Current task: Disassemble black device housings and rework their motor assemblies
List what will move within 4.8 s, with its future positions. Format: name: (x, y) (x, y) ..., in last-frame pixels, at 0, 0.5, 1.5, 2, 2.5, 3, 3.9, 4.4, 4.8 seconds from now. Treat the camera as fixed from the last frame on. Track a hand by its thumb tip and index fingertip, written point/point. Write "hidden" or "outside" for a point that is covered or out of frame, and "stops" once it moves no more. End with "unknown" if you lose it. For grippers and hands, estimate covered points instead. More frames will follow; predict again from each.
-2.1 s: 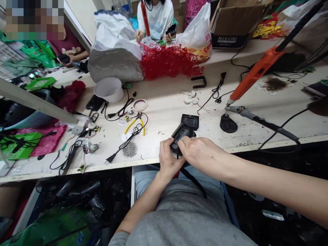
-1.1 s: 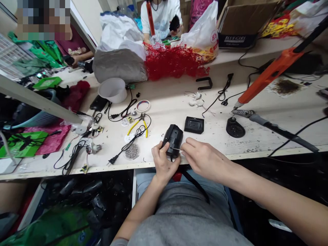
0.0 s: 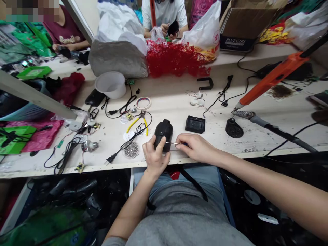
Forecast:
black corded device housing: (163, 135) (170, 133) (170, 135) (158, 136) (159, 139) (155, 138) (160, 139) (162, 139) (156, 139)
small blue-handled screwdriver: (177, 143) (191, 146) (194, 146) (175, 139) (181, 133) hidden hidden hidden (178, 135)
left hand: (165, 149)/(164, 138) (174, 154)/(182, 144) (172, 150)/(178, 145) (162, 139)/(145, 126) (150, 137)/(160, 134) (146, 138)/(156, 134) (151, 139)/(157, 133) (154, 136)/(158, 130) (149, 136)/(153, 130)
right hand: (179, 144)/(180, 149) (192, 148)/(192, 152) (196, 145)/(194, 149) (170, 144)/(171, 143) (183, 135)/(180, 132) (155, 156)/(151, 124) (162, 153)/(154, 126) (164, 153)/(158, 127) (177, 132)/(175, 126)

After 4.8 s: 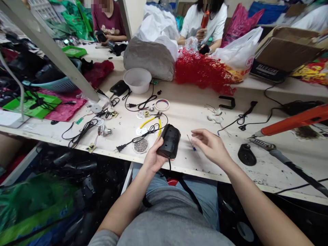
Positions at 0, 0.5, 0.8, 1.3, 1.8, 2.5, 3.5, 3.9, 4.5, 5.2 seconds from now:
black corded device housing: (169, 141) (169, 144) (173, 142) (176, 143) (177, 143) (179, 144) (178, 143) (180, 143) (179, 144) (179, 146)
small blue-handled screwdriver: (192, 144) (198, 143) (194, 160) (191, 157) (187, 158) (185, 155) (188, 160) (189, 159) (188, 161) (184, 162)
left hand: (164, 137)/(166, 132) (164, 141)/(165, 135) (170, 142)/(166, 132) (175, 144)/(171, 132) (175, 144)/(172, 132) (180, 145)/(176, 132) (182, 151)/(175, 133) (185, 153)/(177, 131) (184, 154)/(176, 132) (182, 156)/(175, 135)
right hand: (193, 141)/(191, 135) (198, 150)/(199, 152) (202, 165)/(191, 161) (191, 155)/(187, 161) (188, 159)/(189, 165) (190, 156)/(186, 162) (188, 159)/(192, 169) (190, 158)/(191, 170) (190, 162)/(191, 169) (189, 164)/(189, 172)

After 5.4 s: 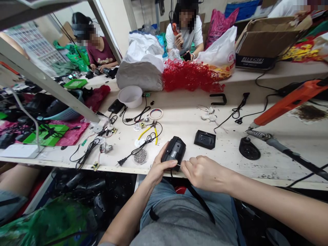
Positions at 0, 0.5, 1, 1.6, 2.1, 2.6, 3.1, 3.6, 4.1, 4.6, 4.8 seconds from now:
small blue-handled screwdriver: (180, 165) (182, 166) (182, 166) (182, 164) (182, 164) (183, 165) (183, 165) (186, 166) (186, 170) (182, 166) (181, 165)
left hand: (177, 162)/(170, 142) (176, 158)/(165, 136) (179, 165)/(166, 137) (177, 161)/(167, 138) (180, 162)/(169, 139) (181, 163)/(172, 140) stops
right hand: (188, 167)/(186, 169) (182, 165)/(181, 167) (183, 167)/(182, 171) (180, 165)/(182, 170) (187, 168)/(183, 172) (187, 170)/(183, 172) (186, 168)/(186, 173) (187, 168)/(189, 173) (185, 167)/(185, 173) stops

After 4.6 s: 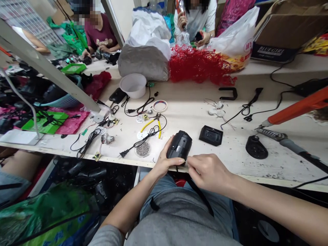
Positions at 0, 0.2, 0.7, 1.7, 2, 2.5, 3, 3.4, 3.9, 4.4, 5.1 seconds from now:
small blue-handled screwdriver: (187, 162) (187, 161) (194, 169) (191, 167) (184, 162) (186, 162) (191, 161) (182, 157) (178, 160) (182, 163) (191, 163)
left hand: (184, 161)/(176, 135) (184, 159)/(175, 135) (183, 158)/(172, 135) (181, 158)/(171, 134) (181, 157)/(172, 135) (178, 157)/(168, 134) (162, 141)/(175, 144) (161, 140)/(177, 146) (168, 145)/(173, 137) (171, 147)/(172, 136) (180, 153)/(171, 136)
right hand: (191, 164)/(191, 170) (190, 165)/(190, 167) (189, 163)/(188, 168) (185, 162)/(186, 170) (186, 161)/(189, 170) (185, 161)/(187, 172) (193, 159)/(188, 160) (188, 156)/(183, 160) (186, 160)/(188, 171) (187, 164)/(189, 172) (189, 162)/(190, 170)

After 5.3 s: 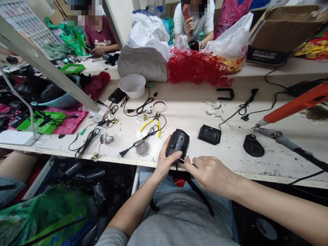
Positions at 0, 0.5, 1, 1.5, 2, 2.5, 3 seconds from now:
small blue-handled screwdriver: (191, 163) (182, 158) (188, 158) (186, 157) (189, 158) (186, 157) (182, 155)
right hand: (195, 164)/(186, 164) (188, 164)/(183, 163) (200, 161)/(204, 174) (201, 163)/(190, 159) (197, 160)/(196, 170) (190, 159)/(188, 166) (190, 157)/(179, 157)

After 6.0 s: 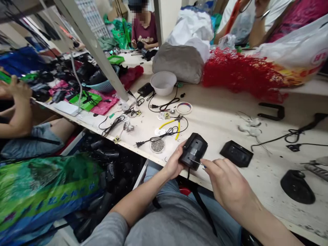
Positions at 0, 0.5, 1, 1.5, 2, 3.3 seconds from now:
small blue-handled screwdriver: (201, 163) (205, 167) (206, 166) (208, 166) (210, 166) hidden
left hand: (181, 145)/(189, 140) (185, 149)/(190, 140) (195, 164)/(189, 139) (194, 163)/(190, 139) (195, 162)/(190, 139) (185, 145)/(187, 139)
right hand: (211, 169)/(199, 161) (207, 170)/(200, 158) (214, 170)/(202, 165) (213, 167)/(205, 158) (212, 167)/(205, 157) (186, 167)/(200, 134)

